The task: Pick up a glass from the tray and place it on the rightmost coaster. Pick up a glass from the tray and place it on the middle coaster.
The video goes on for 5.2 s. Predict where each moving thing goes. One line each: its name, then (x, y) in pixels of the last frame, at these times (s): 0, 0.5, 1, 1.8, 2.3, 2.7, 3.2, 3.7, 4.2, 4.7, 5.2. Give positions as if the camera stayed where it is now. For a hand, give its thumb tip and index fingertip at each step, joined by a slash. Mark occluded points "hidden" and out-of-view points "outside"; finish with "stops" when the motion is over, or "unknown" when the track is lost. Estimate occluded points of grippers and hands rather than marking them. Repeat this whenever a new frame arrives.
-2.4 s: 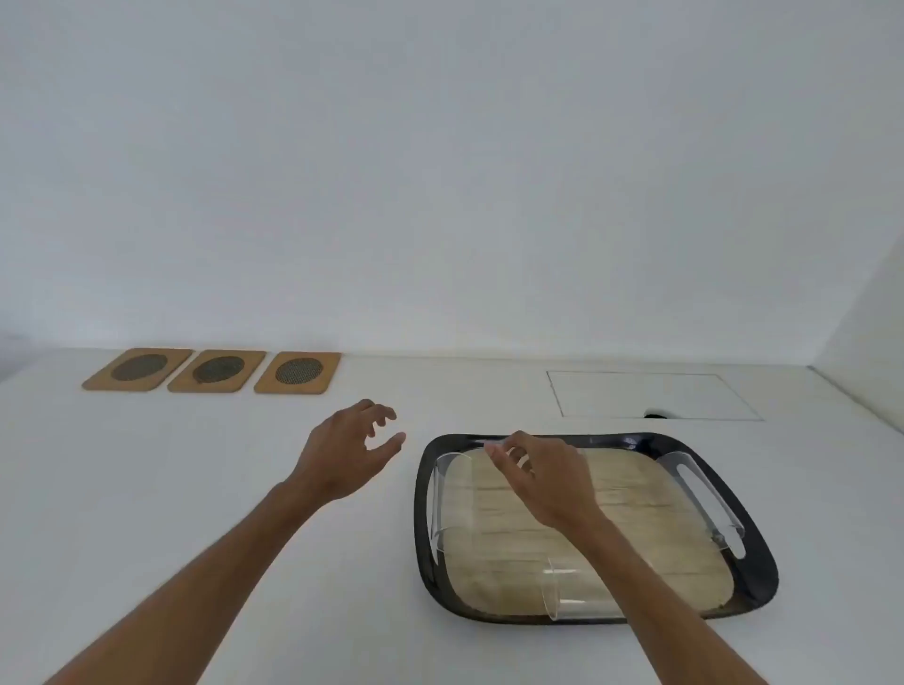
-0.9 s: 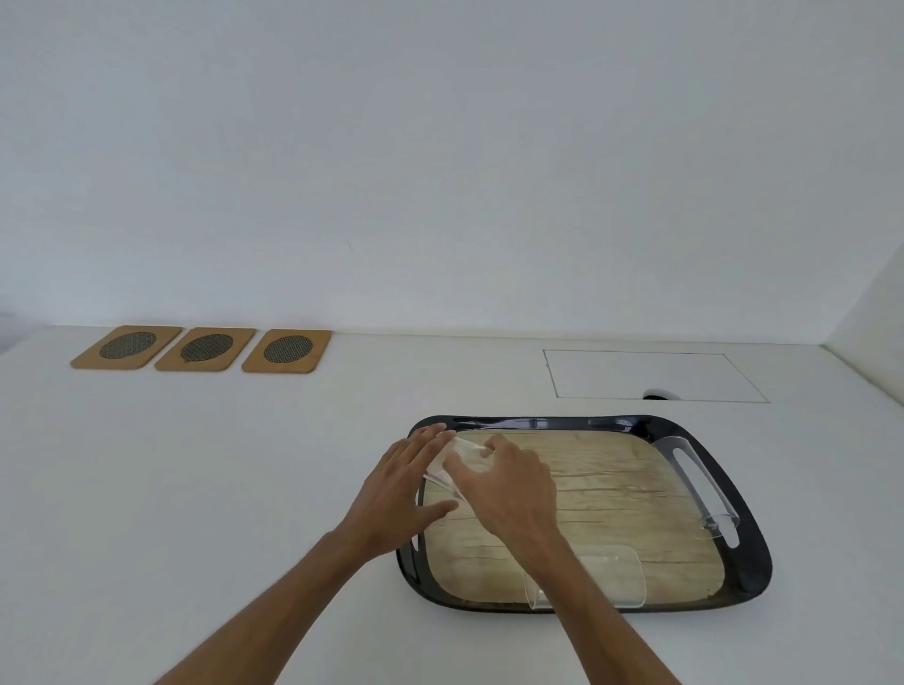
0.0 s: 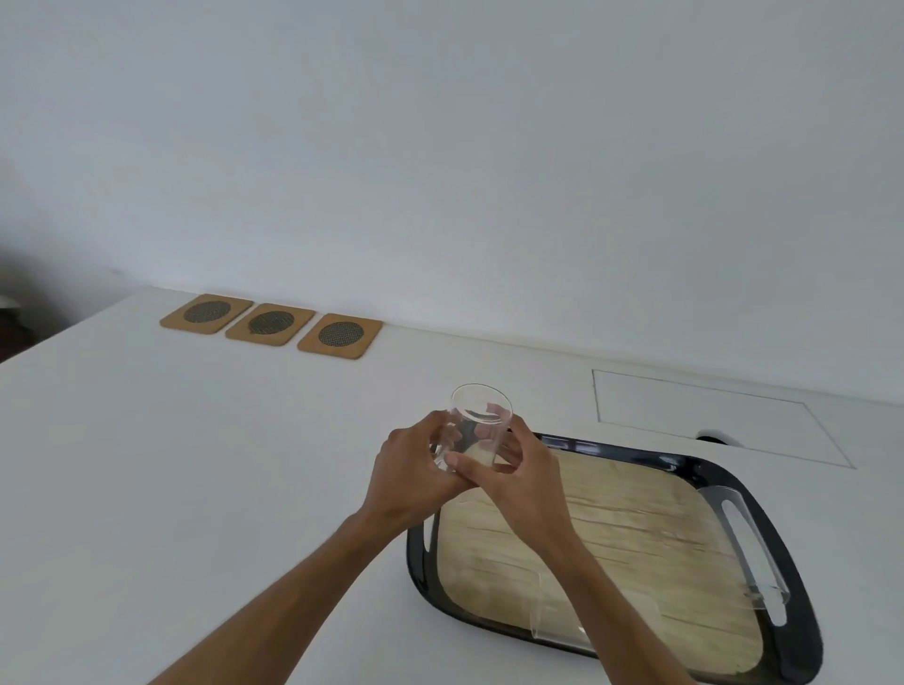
clear drinking glass: (473, 428) (376, 387) (331, 328) (340, 309) stops
clear drinking glass: (593, 616) (593, 616) (593, 616) (593, 616) (593, 616) (593, 616) (593, 616) (593, 616) (600, 618) (579, 530) (440, 461)
left hand: (488, 467)/(463, 430) (355, 431)/(342, 382) (256, 415)/(262, 386) (257, 402)/(260, 374) (257, 402)/(259, 372) (259, 405)/(260, 398) (316, 447)/(325, 424) (501, 565)/(501, 513) (579, 648)/(567, 562) (579, 596)/(557, 527) (454, 527)/(450, 466)
right hand: (448, 459)/(478, 412) (342, 399)/(383, 371) (300, 341)/(340, 324) (314, 313)/(349, 299) (311, 309)/(358, 295) (337, 334)/(355, 323) (401, 423)/(411, 418) (573, 544)/(592, 530) (614, 658)/(614, 581) (554, 557)/(582, 448) (407, 505)/(436, 458)

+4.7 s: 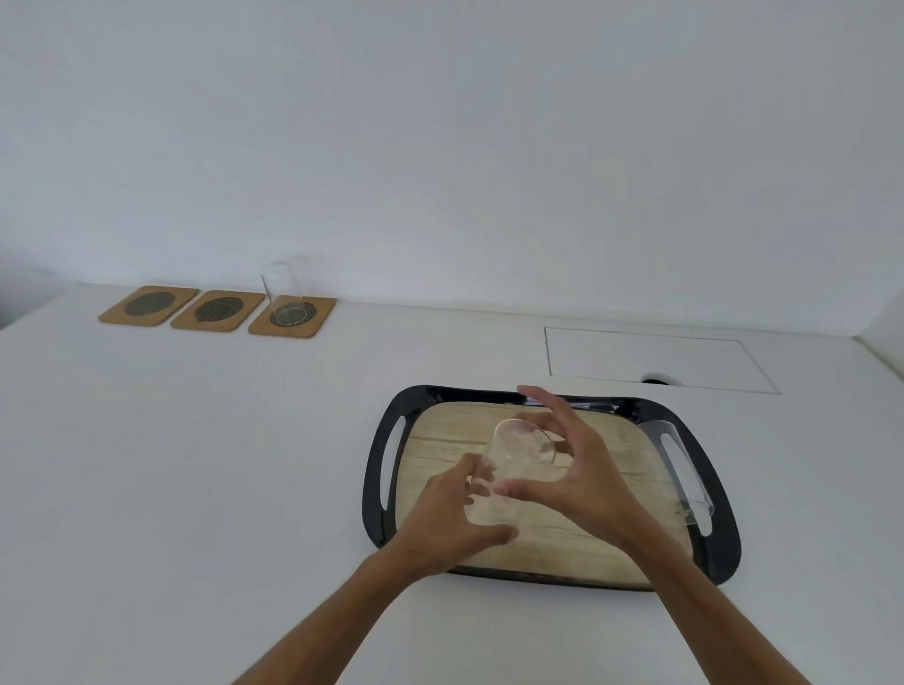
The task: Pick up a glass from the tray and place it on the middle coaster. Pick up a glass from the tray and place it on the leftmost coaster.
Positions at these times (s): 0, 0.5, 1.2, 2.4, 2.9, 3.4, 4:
clear drinking glass: (511, 466) (382, 419) (237, 374) (200, 305) (203, 284) stops
left hand: (517, 527)/(498, 470) (397, 479)/(392, 424) (242, 423)/(248, 380) (158, 374)/(158, 351) stops
right hand: (488, 493)/(511, 392) (348, 462)/(375, 416) (196, 407)/(237, 361) (174, 325)/(209, 302) (181, 296)/(219, 281) (183, 298)/(224, 277) (178, 311)/(189, 309)

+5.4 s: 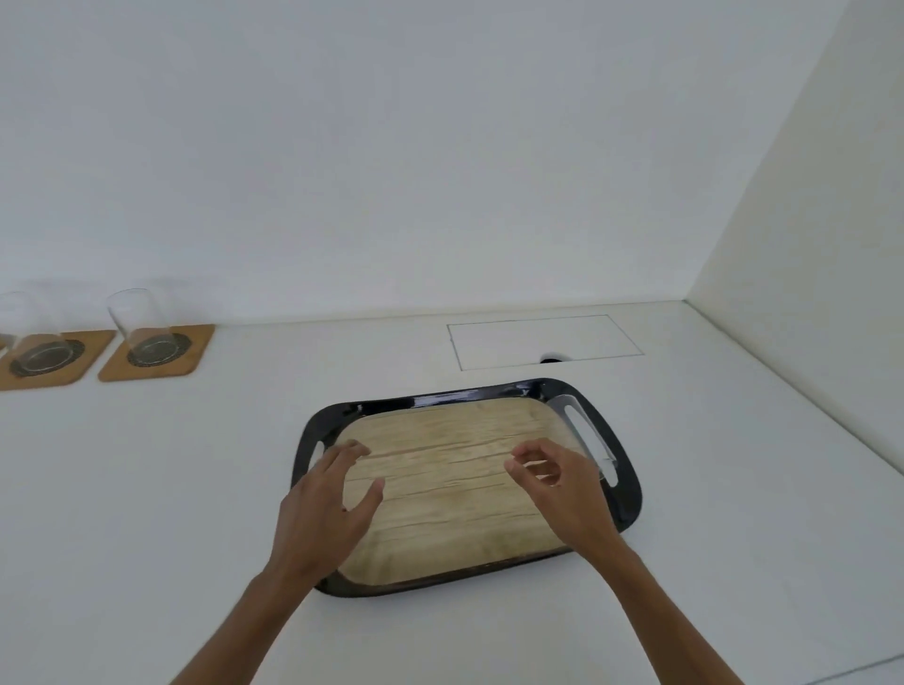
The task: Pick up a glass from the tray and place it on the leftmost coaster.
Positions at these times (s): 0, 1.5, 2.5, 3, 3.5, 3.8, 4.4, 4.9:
clear drinking glass: (579, 432) (609, 414) (442, 400) (203, 417) (11, 403) outside outside outside
left hand: (389, 480)/(377, 456) (576, 463)/(573, 385) (468, 455)/(440, 406) (230, 472)/(208, 411) (59, 462)/(38, 393) outside outside outside
right hand: (513, 463)/(517, 459) (578, 431)/(611, 398) (414, 442)/(447, 370) (163, 456)/(230, 389) outside/(69, 376) outside/(23, 359) outside outside

